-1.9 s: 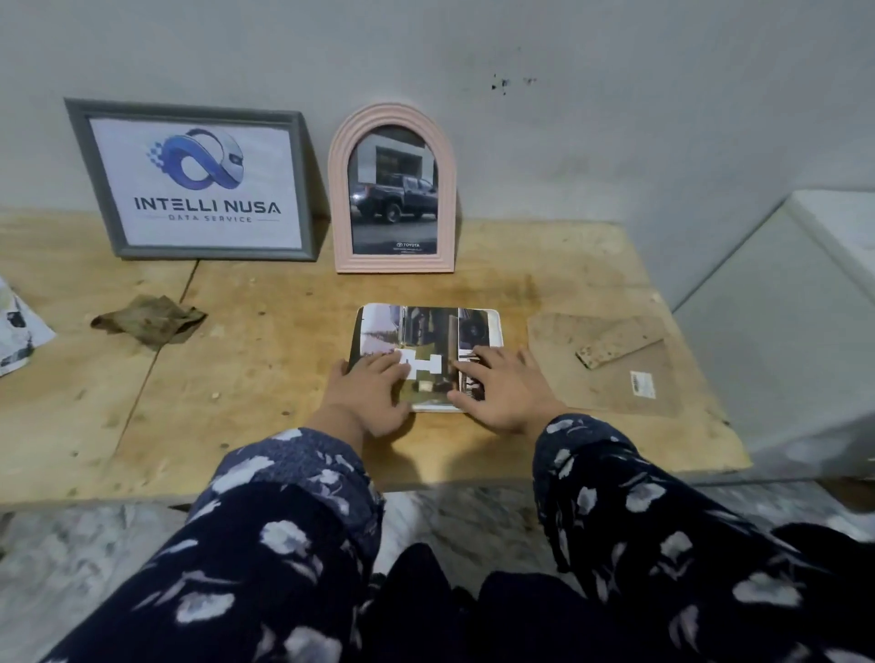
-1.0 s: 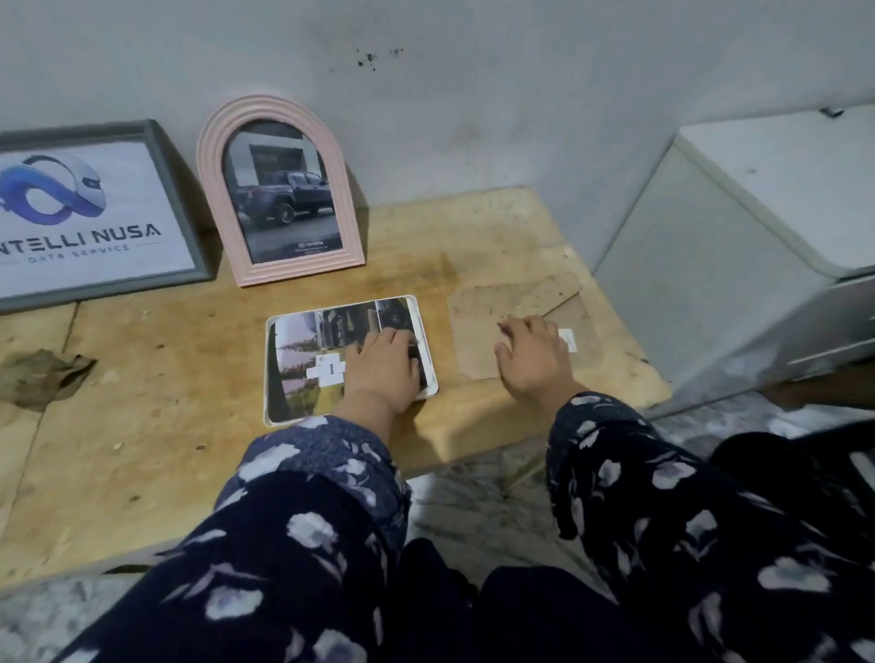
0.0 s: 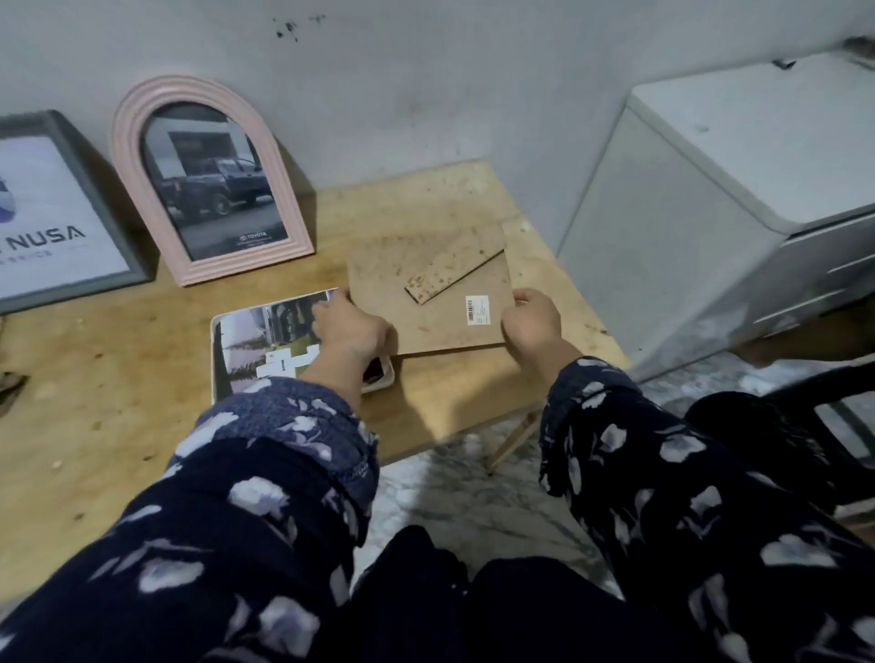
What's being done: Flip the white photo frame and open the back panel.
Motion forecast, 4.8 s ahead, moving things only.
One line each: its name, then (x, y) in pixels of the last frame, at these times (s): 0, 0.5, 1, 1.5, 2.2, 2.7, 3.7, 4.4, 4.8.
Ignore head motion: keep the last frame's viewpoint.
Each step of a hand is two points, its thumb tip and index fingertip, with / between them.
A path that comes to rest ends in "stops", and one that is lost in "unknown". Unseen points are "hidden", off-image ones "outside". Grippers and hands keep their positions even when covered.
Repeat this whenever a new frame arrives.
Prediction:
brown back panel with stand: (431, 291) (291, 324) (287, 348) (294, 356) stops
left hand: (389, 324)/(356, 297) (248, 368)/(199, 340) (245, 398)/(200, 363) (246, 401)/(219, 373) (257, 410)/(244, 330) (255, 411)/(251, 328) (259, 399)/(269, 332) (254, 399)/(253, 352) (267, 399)/(254, 346)
right hand: (512, 312)/(499, 299) (383, 330)/(374, 313) (376, 353)/(368, 343) (382, 354)/(383, 332) (369, 370)/(371, 339) (373, 371)/(356, 309) (377, 364)/(339, 303) (371, 355)/(347, 336) (315, 336)/(277, 307)

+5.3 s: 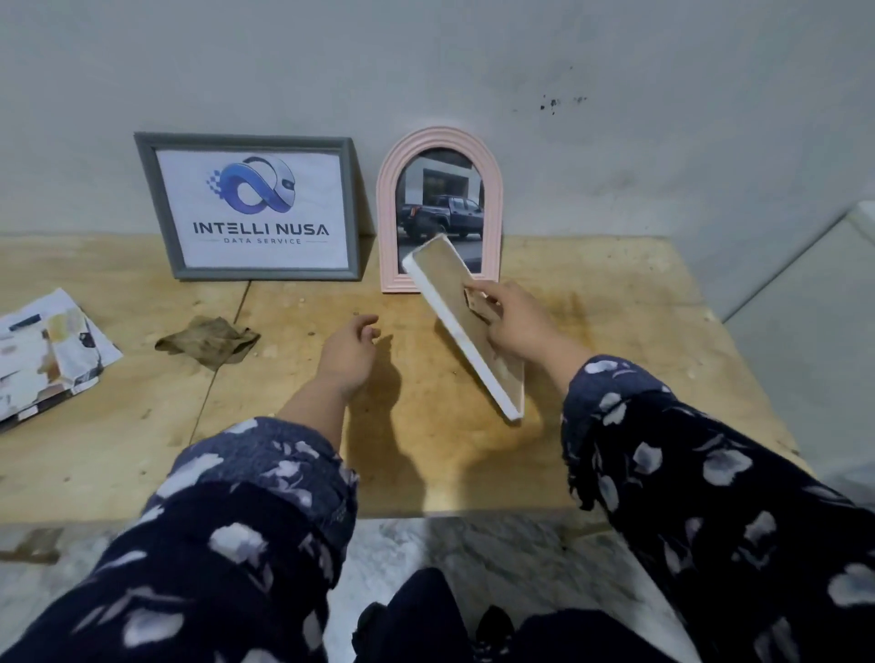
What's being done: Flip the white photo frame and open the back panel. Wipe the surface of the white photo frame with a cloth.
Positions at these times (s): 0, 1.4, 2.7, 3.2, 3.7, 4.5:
white photo frame: (465, 328) (409, 377) (399, 371) stops
brown cloth: (208, 342) (208, 342) (219, 316) (370, 281) (349, 327) (344, 420)
left hand: (365, 327)/(376, 320) (316, 366)/(303, 353) (214, 405)/(172, 374) (338, 408)/(319, 366) (359, 438)/(342, 381) (353, 439)/(321, 372)
right hand: (490, 322)/(465, 281) (435, 342)/(439, 330) (229, 324)/(222, 323) (374, 299)/(369, 280) (371, 327)/(359, 326) (353, 437)/(334, 410)

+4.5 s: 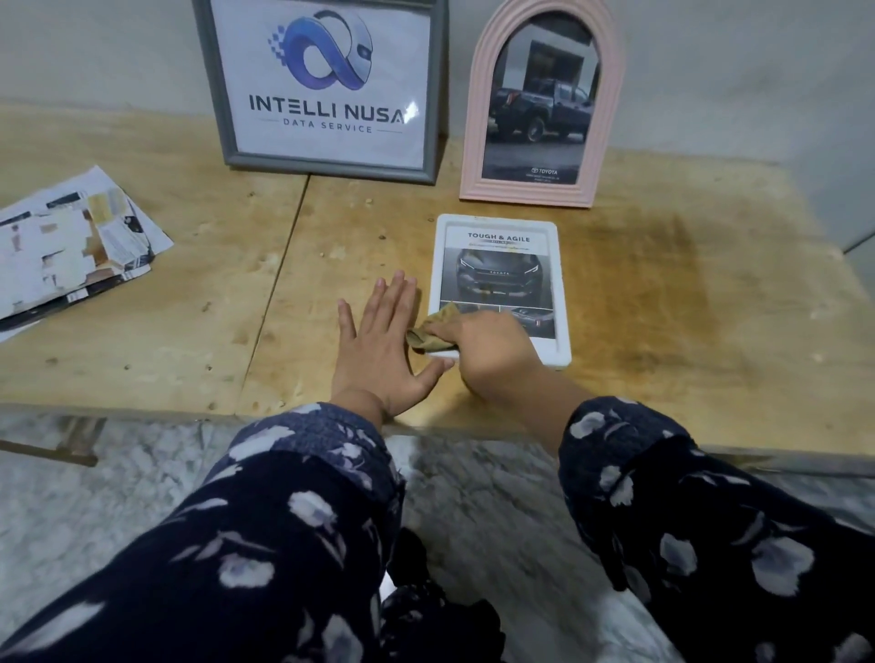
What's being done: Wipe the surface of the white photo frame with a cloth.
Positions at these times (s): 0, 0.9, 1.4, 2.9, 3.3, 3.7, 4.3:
brown cloth: (435, 331) (463, 232) (462, 314) (504, 328) (513, 219) (513, 271) (529, 213)
left hand: (449, 351)/(411, 275) (452, 352)/(432, 288) (452, 354)/(434, 289) stops
right hand: (446, 349)/(421, 320) (485, 239)/(475, 237) (481, 313)/(460, 310) (534, 326)/(512, 333) (538, 227)/(517, 229) (546, 276)/(525, 272) (526, 225)/(509, 203)

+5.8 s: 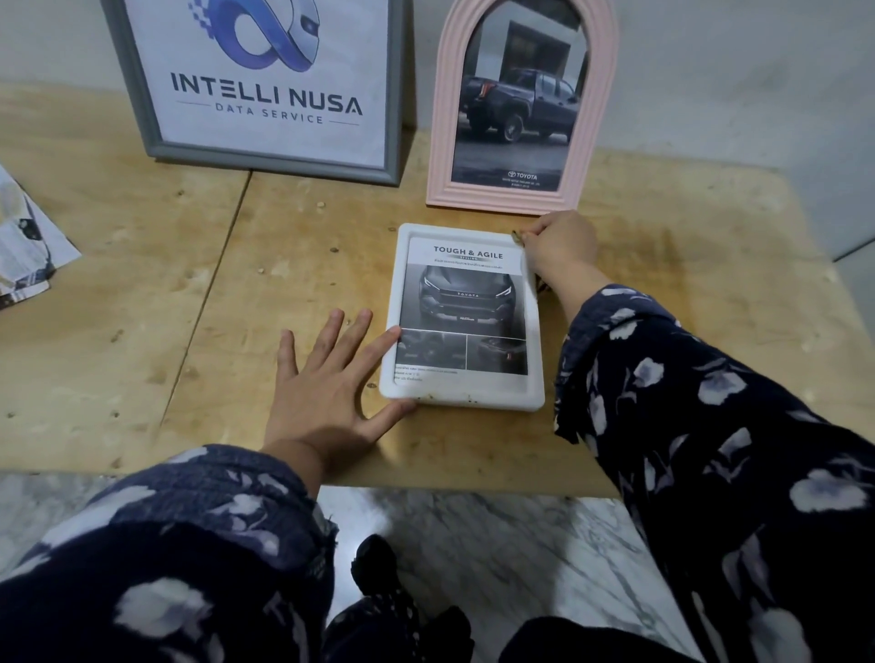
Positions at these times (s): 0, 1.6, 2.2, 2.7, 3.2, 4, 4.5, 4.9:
white photo frame: (463, 316) (463, 316) (463, 316) (463, 316) (447, 311) stops
brown cloth: (529, 257) (559, 364) (559, 442) (524, 441) (514, 393) (394, 497) (470, 437) (398, 456)
left hand: (411, 393)/(395, 319) (414, 400)/(396, 326) (413, 398)/(396, 326) (402, 397)/(399, 332) (385, 387)/(403, 351) (363, 376)/(403, 349) stops
right hand: (526, 229)/(520, 234) (541, 314)/(559, 333) (542, 372)/(550, 389) (552, 392)/(546, 416) (545, 381)/(529, 380) (420, 408)/(410, 413) (520, 411)/(506, 412) (447, 419)/(436, 429)

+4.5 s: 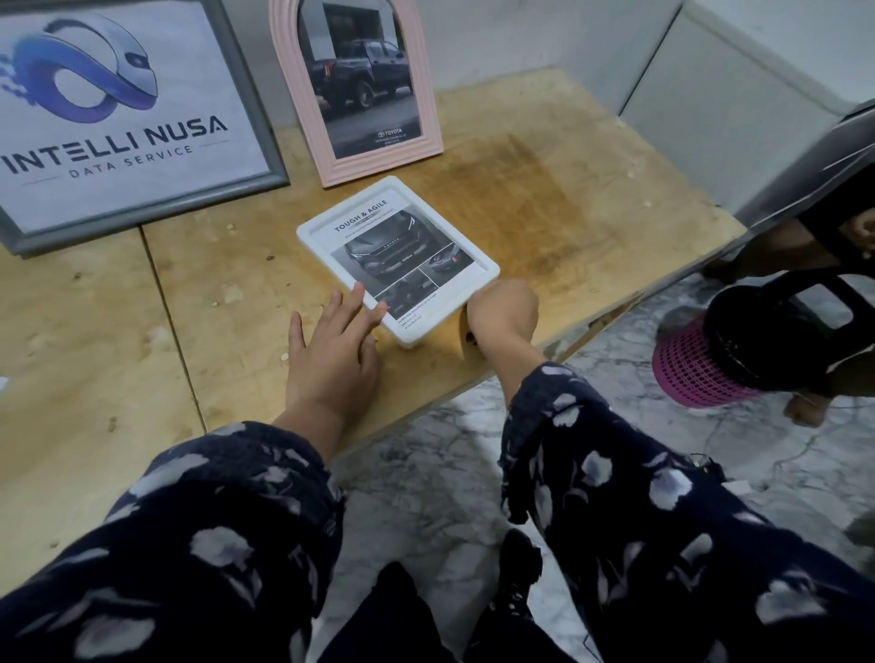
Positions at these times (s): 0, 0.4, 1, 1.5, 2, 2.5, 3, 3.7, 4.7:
white photo frame: (398, 258) (398, 258) (403, 257) (386, 259) (124, 341) outside outside (420, 82) (529, 65)
brown cloth: (469, 332) (429, 370) (484, 227) (451, 191) (176, 215) outside outside outside hidden
left hand: (362, 337)/(380, 302) (357, 339)/(379, 304) (361, 300)/(329, 279) (342, 293)/(321, 286) (32, 425)/(23, 421) outside outside (365, 72)/(363, 117) (485, 16)/(510, 53)
right hand: (490, 299)/(481, 306) (443, 333)/(442, 342) (477, 238)/(486, 211) (436, 196)/(425, 212) (189, 233)/(185, 241) outside outside (484, 36)/(462, 35) (579, 58)/(570, 42)

